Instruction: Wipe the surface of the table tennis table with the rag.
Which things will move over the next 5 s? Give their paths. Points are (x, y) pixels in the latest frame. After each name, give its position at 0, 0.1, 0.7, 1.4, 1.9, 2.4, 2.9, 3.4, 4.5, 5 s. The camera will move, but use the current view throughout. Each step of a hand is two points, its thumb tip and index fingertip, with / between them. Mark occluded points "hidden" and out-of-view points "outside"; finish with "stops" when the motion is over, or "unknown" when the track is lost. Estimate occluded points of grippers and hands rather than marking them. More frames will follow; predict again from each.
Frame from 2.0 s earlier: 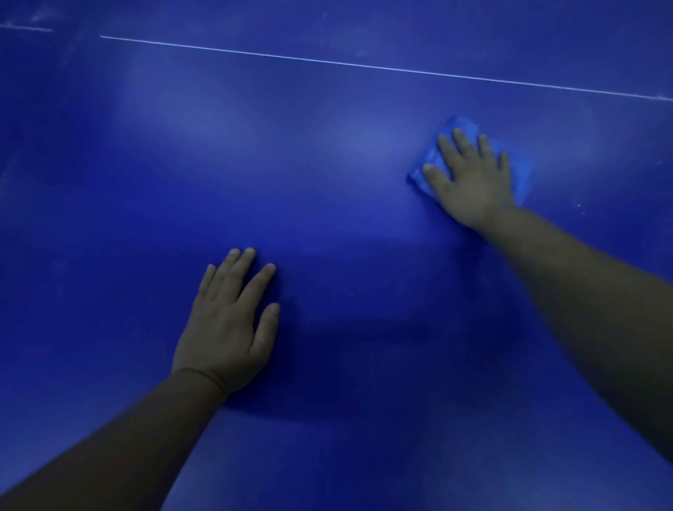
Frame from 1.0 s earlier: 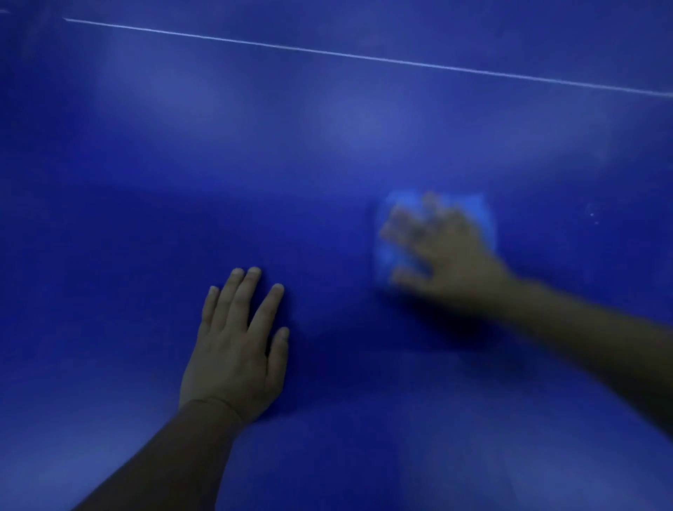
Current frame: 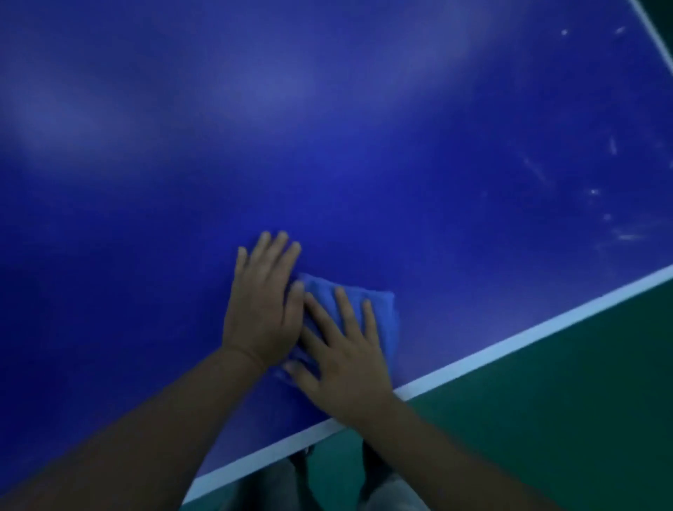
folded blue rag: (341, 330) (416, 325) (505, 298) (424, 266) (565, 281) (588, 294) (588, 261) (605, 277) (589, 255) (536, 202)
left hand: (295, 277)/(292, 245) (313, 300)/(309, 268) (318, 300)/(308, 266) (375, 239)/(353, 206) (375, 247)/(360, 218) (379, 248)/(363, 218) (483, 274)/(471, 245) (513, 258)/(490, 232) (514, 258)/(489, 235) (516, 251)/(490, 220)
right hand: (290, 360)/(293, 314) (371, 346)/(378, 305) (475, 292)/(487, 265) (388, 272)/(395, 240) (544, 253)/(569, 251) (573, 266)/(596, 265) (564, 247)/(571, 231) (595, 263)/(591, 255) (573, 252)/(565, 236) (512, 206)/(503, 186)

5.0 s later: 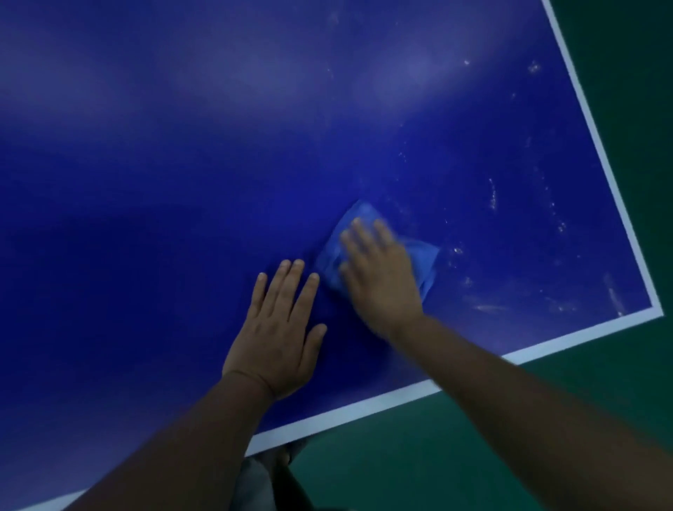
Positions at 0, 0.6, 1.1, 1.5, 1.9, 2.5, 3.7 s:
folded blue rag: (376, 258) (374, 259) (390, 199) (325, 243) (316, 241) (271, 209) (336, 195)
left hand: (321, 318)/(309, 274) (319, 322)/(310, 283) (268, 269)/(243, 233) (248, 250)/(220, 220) (245, 249)/(223, 223) (241, 250)/(204, 213) (254, 255)/(230, 218)
right hand: (344, 260)/(348, 232) (350, 265)/(340, 242) (364, 201)/(358, 181) (305, 267)/(278, 249) (297, 277)/(266, 252) (259, 242)/(224, 231) (314, 219)/(290, 201)

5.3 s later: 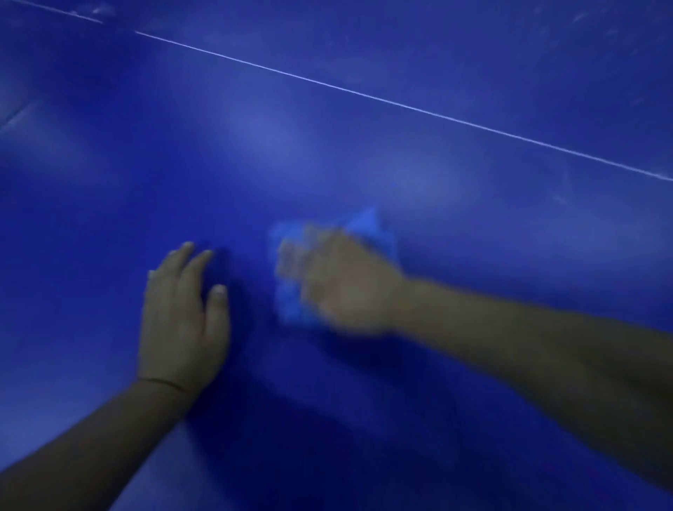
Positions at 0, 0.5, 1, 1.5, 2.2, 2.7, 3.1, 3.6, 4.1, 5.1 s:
folded blue rag: hidden (409, 230) (531, 265) (539, 224) (577, 191) (598, 199) (665, 216) (667, 215) (651, 216) (658, 233)
left hand: (219, 288)/(206, 259) (237, 297)/(237, 261) (303, 312)/(301, 276) (457, 244)/(442, 209) (444, 238)/(439, 199) (446, 242)/(439, 217) (447, 241)/(439, 216) (445, 242)/(435, 217) (446, 243)/(438, 214) (451, 248)/(442, 218)

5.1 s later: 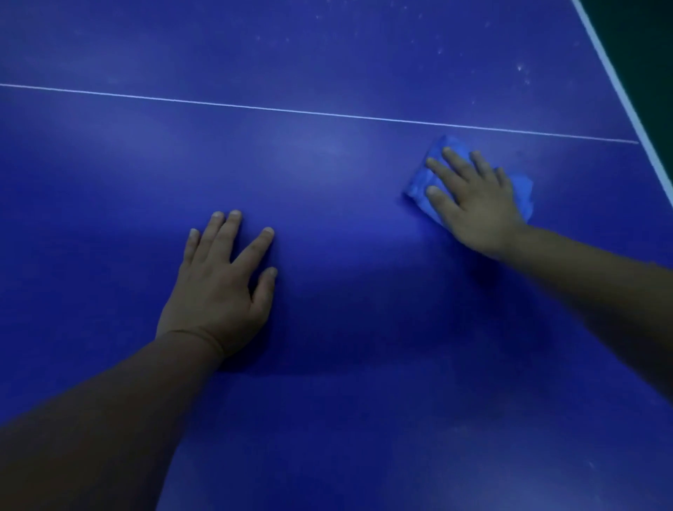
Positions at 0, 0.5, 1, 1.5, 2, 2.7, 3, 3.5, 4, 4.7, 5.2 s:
folded blue rag: (469, 189) (468, 212) (446, 234) (396, 304) (481, 504) outside outside outside outside outside (392, 504)
left hand: (270, 269)/(263, 231) (271, 269)/(263, 231) (270, 270)/(264, 232) (271, 276)/(265, 228) (246, 508)/(275, 430) outside/(286, 439) outside/(294, 455) outside outside outside outside
right hand: (431, 186)/(431, 153) (424, 211)/(424, 178) (398, 230)/(403, 196) (344, 279)/(371, 246) (443, 433)/(492, 415) outside/(362, 471) outside outside outside outside (302, 483)/(342, 410)

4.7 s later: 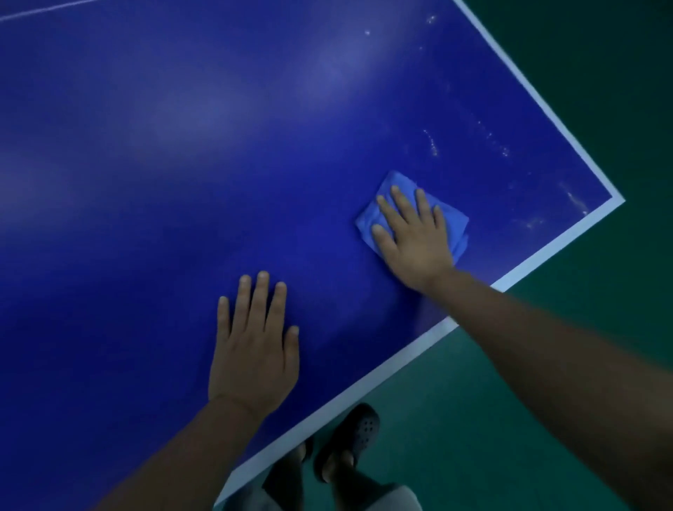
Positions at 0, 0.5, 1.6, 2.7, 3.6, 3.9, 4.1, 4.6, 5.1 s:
folded blue rag: (412, 224) (321, 179) (361, 313) (442, 276) (397, 162) (378, 86) (393, 140) (429, 197) (527, 212)
left hand: (290, 324)/(276, 287) (250, 332)/(227, 293) (301, 341)/(287, 299) (378, 223)/(349, 212) (370, 229)/(337, 210) (371, 230)/(342, 215) (372, 230)/(342, 214) (384, 234)/(346, 216) (452, 282)/(423, 257)
right hand: (374, 220)/(381, 191) (266, 189)/(273, 155) (321, 326)/(324, 286) (431, 316)/(399, 289) (386, 198)/(355, 179) (357, 109)/(338, 83) (375, 166)/(359, 133) (399, 206)/(395, 174) (493, 211)/(494, 184)

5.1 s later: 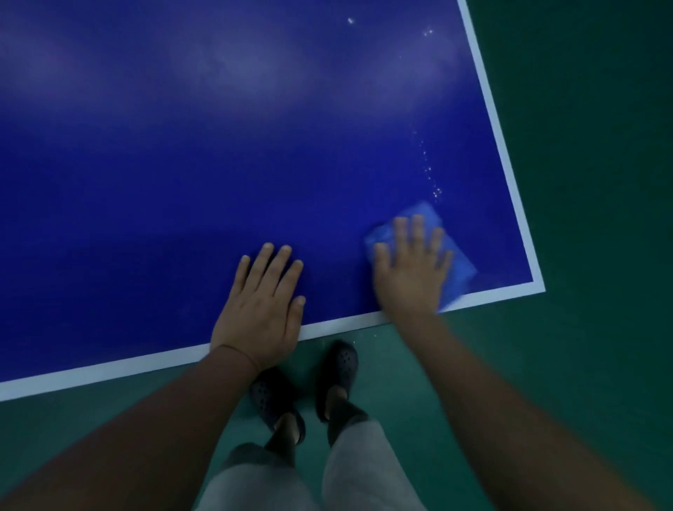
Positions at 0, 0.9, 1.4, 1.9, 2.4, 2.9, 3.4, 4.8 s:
folded blue rag: (421, 258) (521, 237) (500, 245) (533, 236) (420, 202) (442, 213) (458, 237) (369, 255)
left hand: (299, 296)/(293, 263) (380, 265)/(363, 232) (379, 264)/(361, 233) (378, 265)/(361, 236) (369, 256)/(349, 224) (371, 257)/(351, 230) (371, 257)/(351, 230) (259, 282)/(236, 250)
right hand: (384, 244)/(404, 219) (508, 233)/(512, 221) (482, 237)/(485, 226) (518, 219)/(518, 213) (401, 211)/(391, 197) (420, 223)/(412, 212) (436, 248)/(428, 232) (344, 280)/(331, 255)

